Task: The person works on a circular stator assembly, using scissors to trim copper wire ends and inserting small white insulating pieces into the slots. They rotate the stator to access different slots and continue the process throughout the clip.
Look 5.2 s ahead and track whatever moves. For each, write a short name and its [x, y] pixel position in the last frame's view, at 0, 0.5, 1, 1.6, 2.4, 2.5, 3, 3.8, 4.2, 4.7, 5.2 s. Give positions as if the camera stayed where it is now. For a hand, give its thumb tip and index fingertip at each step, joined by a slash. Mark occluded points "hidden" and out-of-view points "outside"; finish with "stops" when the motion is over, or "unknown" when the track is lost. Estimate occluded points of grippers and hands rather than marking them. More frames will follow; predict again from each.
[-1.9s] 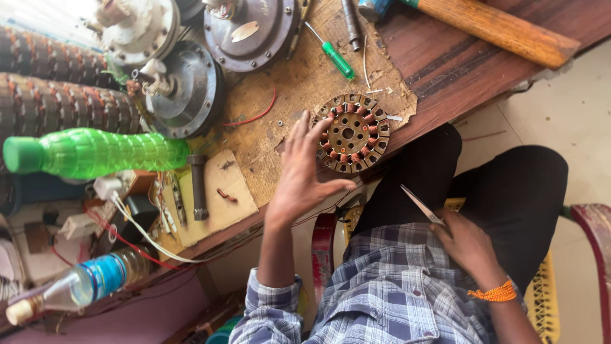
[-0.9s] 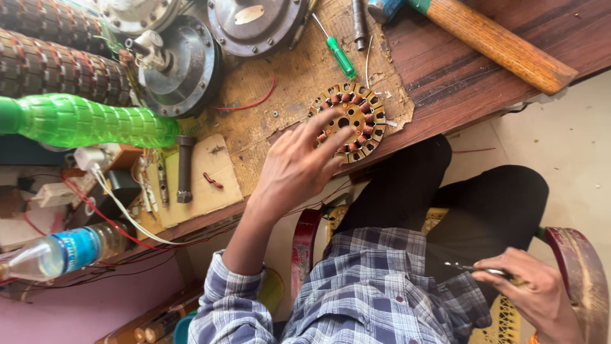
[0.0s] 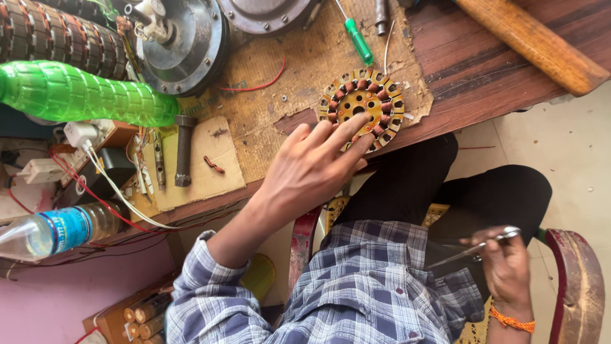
steel scissors: [475, 249] [452, 245] [486, 232] [362, 189] [402, 190] [417, 191] [418, 202] [362, 164] [415, 180] [397, 191] [378, 174]
left hand: [355, 165]/[363, 131] [336, 160]/[334, 152] [363, 182]/[373, 179] [355, 185]/[360, 187] [365, 203]/[371, 185] [355, 189]/[354, 156] [328, 160]/[325, 157] [340, 170]/[347, 175] [347, 162]/[345, 135] [330, 155]/[329, 150] [340, 172]/[350, 178]
right hand: [488, 230]/[487, 224] [456, 223]/[457, 225] [492, 218]/[486, 205] [373, 185]/[364, 172] [400, 190]/[394, 181] [414, 191]/[412, 183] [416, 201]/[415, 192] [370, 170]/[363, 156] [416, 179]/[412, 170] [400, 191]/[397, 185] [379, 172]/[379, 162]

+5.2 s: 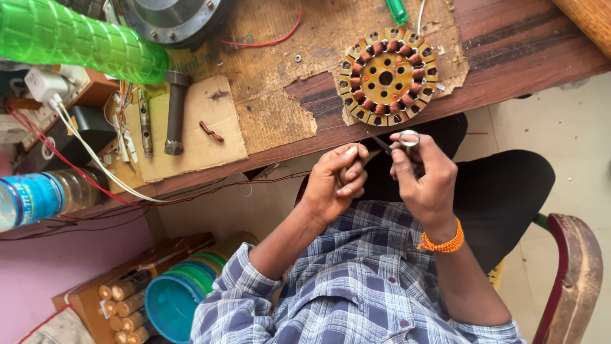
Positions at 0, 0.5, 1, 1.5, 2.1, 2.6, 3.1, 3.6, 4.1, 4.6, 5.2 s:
steel scissors: [394, 151] [386, 144] [388, 158] [382, 159] [437, 184] [453, 194] [381, 139] [377, 126] [398, 167] [410, 174] [374, 132]
left hand: [351, 148]/[361, 155] [359, 149]/[370, 159] [368, 152]/[377, 160] [369, 150]/[378, 159] [357, 139]/[372, 124] [345, 127]/[339, 123] [345, 133]/[338, 133] [342, 129]/[338, 132] [341, 132]/[363, 97] [340, 124]/[340, 130] [342, 129]/[351, 135]
right hand: [396, 149]/[397, 139] [392, 147]/[384, 132] [393, 155]/[384, 142] [390, 156]/[376, 143] [436, 183]/[436, 176] [444, 192]/[445, 188] [385, 149]/[384, 130] [376, 138]/[374, 117] [394, 168]/[392, 155] [405, 172]/[404, 160] [374, 142]/[377, 129]

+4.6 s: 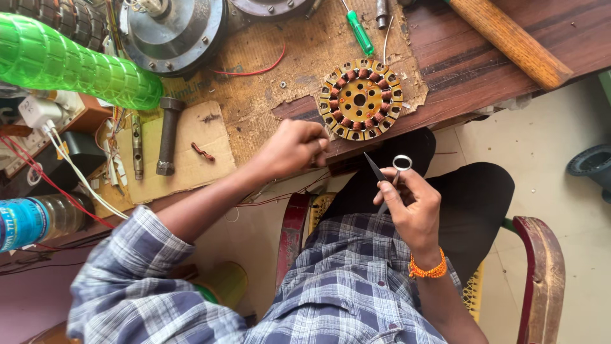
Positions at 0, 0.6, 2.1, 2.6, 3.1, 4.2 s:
steel scissors: [388, 184] [354, 147] [398, 181] [399, 179] [366, 144] [472, 111]
left hand: [322, 142]/[323, 149] [325, 147]/[333, 152] [320, 154]/[340, 140] [309, 133]/[311, 124] [332, 146]/[337, 152] [306, 176]/[313, 167]
right hand: [383, 182]/[382, 172] [354, 156]/[356, 145] [393, 181]/[395, 173] [391, 178]/[392, 171] [362, 152]/[365, 141] [460, 89]/[455, 84]

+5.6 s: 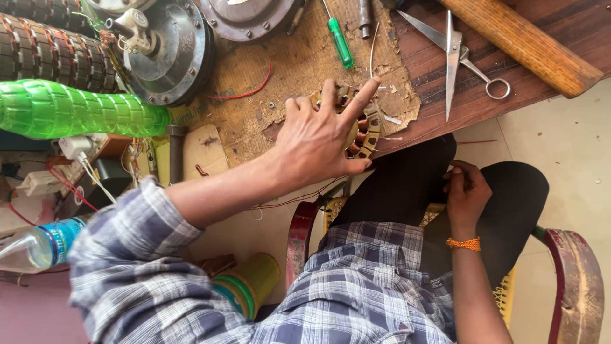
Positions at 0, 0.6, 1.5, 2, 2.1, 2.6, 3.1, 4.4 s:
circular stator with copper windings: [342, 123] [336, 126] [345, 125] [333, 128] [331, 129] [332, 128] [360, 120] [362, 124]
left hand: [363, 169]/[371, 77] [331, 158]/[327, 110] [381, 174]/[346, 87] [300, 157]/[297, 150] [304, 161]/[300, 153] [347, 148]/[342, 125] [391, 115]/[383, 97] [386, 117]/[382, 108]
right hand: [456, 158]/[449, 153] [452, 193]/[446, 187] [502, 179]/[498, 176] [389, 136]/[392, 83] [383, 120]/[384, 71] [401, 103]/[406, 101] [403, 102]/[405, 104] [415, 100]/[415, 107]

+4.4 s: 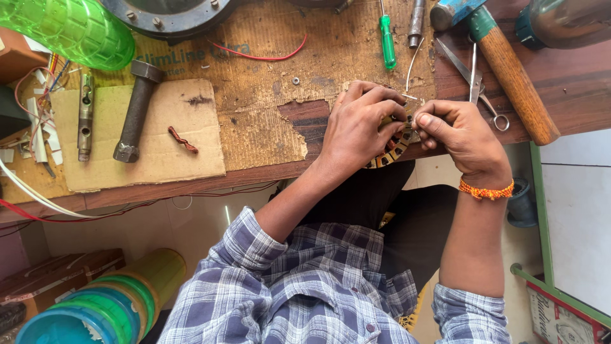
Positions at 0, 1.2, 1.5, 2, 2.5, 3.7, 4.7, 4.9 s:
right hand: [420, 119]/[416, 125] [425, 120]/[421, 128] [425, 121]/[421, 129] [468, 106]/[459, 102] [413, 124]/[422, 112] [472, 111]/[457, 119] [424, 144]/[427, 138] [431, 116]/[431, 101]

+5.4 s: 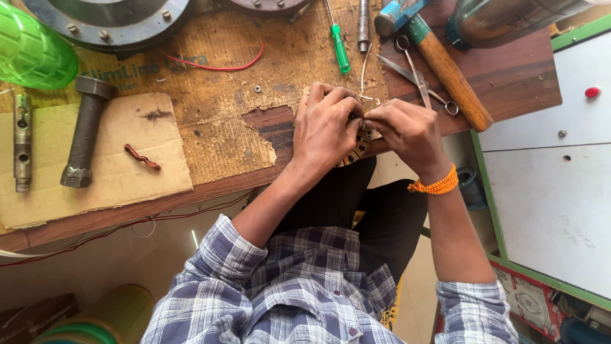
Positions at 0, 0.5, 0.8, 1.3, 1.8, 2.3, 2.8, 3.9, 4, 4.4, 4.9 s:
right hand: [366, 123]/[371, 114] [383, 113]/[382, 90] [374, 128]/[370, 117] [378, 101]/[384, 85] [367, 118]/[370, 110] [374, 133]/[367, 114] [379, 112]/[369, 123] [379, 121]/[373, 111] [374, 135]/[375, 117] [376, 114]/[370, 133] [378, 132]/[374, 121]

